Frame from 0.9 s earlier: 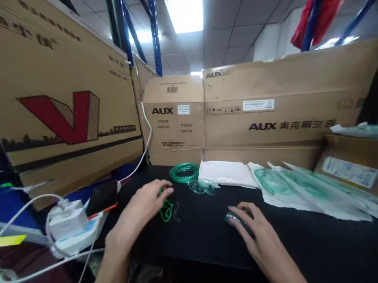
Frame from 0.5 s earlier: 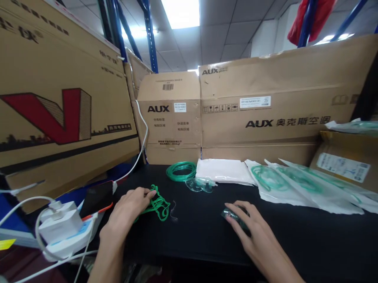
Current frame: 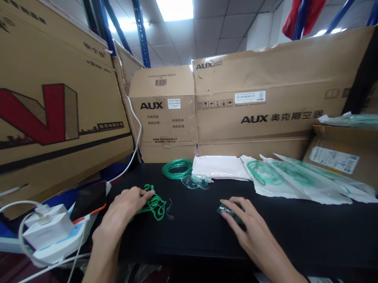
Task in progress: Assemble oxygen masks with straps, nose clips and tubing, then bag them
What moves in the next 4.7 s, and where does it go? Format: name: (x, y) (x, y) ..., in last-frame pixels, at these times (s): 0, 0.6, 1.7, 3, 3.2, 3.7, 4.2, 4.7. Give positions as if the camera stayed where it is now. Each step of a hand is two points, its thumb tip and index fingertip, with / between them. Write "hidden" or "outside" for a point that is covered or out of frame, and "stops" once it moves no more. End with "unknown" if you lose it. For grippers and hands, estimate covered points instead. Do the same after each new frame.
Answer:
clear oxygen mask: (228, 213) (229, 212) (241, 206) (241, 206) (241, 206) (241, 206) (241, 206) (233, 205)
green elastic strap: (155, 204) (159, 177) (220, 197) (244, 176) (242, 166) (221, 190) (210, 208) (221, 200)
green elastic strap: (156, 207) (157, 196) (211, 202) (150, 185) (149, 196) (143, 198) stops
green elastic strap: (151, 209) (138, 211) (143, 203) stops
left hand: (153, 191)/(149, 199) (154, 133)/(159, 129) (206, 200)/(207, 202) (143, 184)/(142, 190) (152, 183)/(152, 183) (207, 192)/(210, 185) (205, 202)/(205, 208) (224, 205)/(224, 210)
right hand: (225, 214)/(219, 202) (226, 213)/(219, 202) (230, 186)/(220, 182) (232, 152)/(227, 158) (235, 138)/(230, 141) (221, 170)/(216, 174) (218, 206)/(217, 206) (223, 202)/(218, 204)

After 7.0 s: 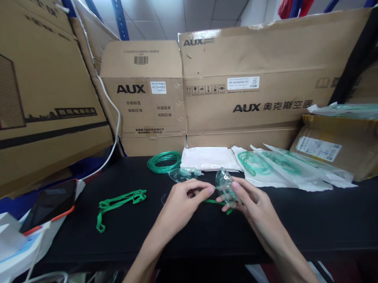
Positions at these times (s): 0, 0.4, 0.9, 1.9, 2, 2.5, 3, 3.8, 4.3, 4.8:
clear oxygen mask: (226, 187) (224, 188) (226, 203) (221, 202) (218, 202) (218, 197) (223, 201) (241, 193) (241, 191) (245, 194)
green elastic strap: (214, 202) (214, 202) (214, 202) (211, 202) (212, 202) (208, 229) (208, 236) (233, 227) (229, 240) (233, 240)
left hand: (213, 188)/(216, 190) (213, 188)/(217, 187) (216, 195)/(224, 192) (219, 201)/(222, 197) (218, 200)/(220, 196) (212, 196)/(217, 188) (226, 204)/(232, 195) (228, 216)/(236, 218) (224, 197)/(227, 189) (223, 196)/(223, 192)
right hand: (232, 183)/(223, 179) (231, 186)/(224, 180) (230, 188)/(221, 191) (227, 195)/(224, 199) (231, 194)/(228, 197) (248, 184)/(243, 184) (227, 195)/(218, 192) (241, 186)/(244, 190) (248, 183)/(236, 182) (253, 186)/(238, 183)

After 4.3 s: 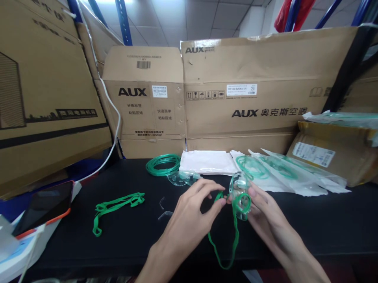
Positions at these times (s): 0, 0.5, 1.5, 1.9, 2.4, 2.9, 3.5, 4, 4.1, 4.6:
clear oxygen mask: (240, 195) (243, 198) (227, 199) (226, 199) (223, 189) (220, 195) (223, 210) (231, 204) (232, 204) (226, 206)
green elastic strap: (227, 244) (231, 244) (215, 249) (215, 251) (220, 232) (205, 203) (217, 186) (222, 195) (223, 196) (218, 203)
left hand: (222, 201)/(226, 193) (222, 199)/(222, 196) (213, 193)/(217, 190) (212, 193)/(216, 192) (209, 188)/(209, 185) (208, 188)/(213, 182) (214, 197)/(222, 193) (214, 196)/(218, 200) (219, 203)/(218, 200) (224, 210)/(224, 205)
right hand: (246, 187)/(235, 185) (252, 190)/(237, 187) (232, 195)/(226, 190) (232, 196)/(226, 190) (224, 199)/(227, 184) (233, 184)/(224, 186) (226, 194)/(224, 198) (233, 199)/(231, 202) (235, 198)/(233, 201) (231, 206)/(226, 208)

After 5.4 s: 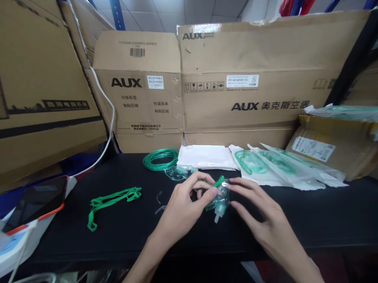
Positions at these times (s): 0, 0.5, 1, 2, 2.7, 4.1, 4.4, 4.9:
clear oxygen mask: (220, 200) (223, 203) (257, 189) (233, 197) (232, 198) (212, 173) (213, 179) (225, 166)
green elastic strap: (217, 184) (215, 201) (221, 190) (208, 196) (208, 198) (234, 206) (229, 204) (227, 207)
coil of green tubing: (161, 158) (161, 158) (161, 158) (155, 158) (151, 147) (221, 202) (221, 202) (218, 207)
left hand: (215, 189)/(213, 187) (217, 185)/(222, 188) (195, 190)/(196, 188) (146, 156)/(142, 153) (145, 135)/(141, 136) (208, 214)/(213, 214) (209, 213)/(212, 213) (213, 221)/(215, 221)
right hand: (236, 202)/(226, 189) (227, 208)/(219, 192) (260, 191)/(254, 180) (233, 202)/(230, 192) (232, 201)/(228, 193) (211, 176)/(212, 174) (208, 181)/(211, 179) (220, 165)/(224, 165)

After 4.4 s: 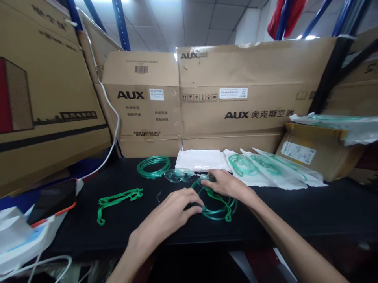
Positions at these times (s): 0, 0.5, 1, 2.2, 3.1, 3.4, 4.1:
clear oxygen mask: (208, 180) (218, 168) (226, 191) (218, 198) (210, 181) (213, 184) (216, 203)
green elastic strap: (221, 201) (219, 203) (257, 222) (225, 226) (224, 216) (228, 219) (218, 233)
coil of green tubing: (214, 199) (210, 203) (208, 206) (204, 206) stops
left hand: (202, 207)/(205, 209) (206, 214)/(208, 214) (204, 205)/(206, 205) (201, 190)/(206, 193) (202, 185)/(202, 188) (201, 187)/(202, 190) (198, 199)/(204, 203)
right hand: (202, 182)/(207, 180) (212, 167)/(217, 167) (222, 193)/(223, 184) (212, 197)/(216, 202) (211, 189)/(207, 174) (209, 192)/(208, 179) (209, 205)/(207, 196)

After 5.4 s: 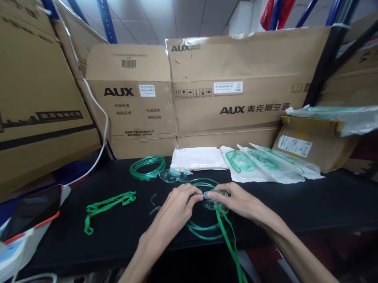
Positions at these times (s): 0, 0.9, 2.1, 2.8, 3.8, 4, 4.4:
green elastic strap: (230, 244) (233, 245) (224, 241) (223, 237) (230, 239) (246, 238) (246, 227)
left hand: (201, 196)/(204, 200) (199, 193)/(202, 201) (199, 193)/(206, 193) (197, 190)/(202, 191) (200, 193)/(206, 194) (204, 198)/(207, 200) (203, 200)/(206, 209)
right hand: (208, 194)/(213, 206) (209, 200)/(209, 199) (207, 194)/(208, 202) (210, 185)/(209, 198) (210, 193)/(208, 194) (212, 200)/(208, 190) (214, 206)/(210, 193)

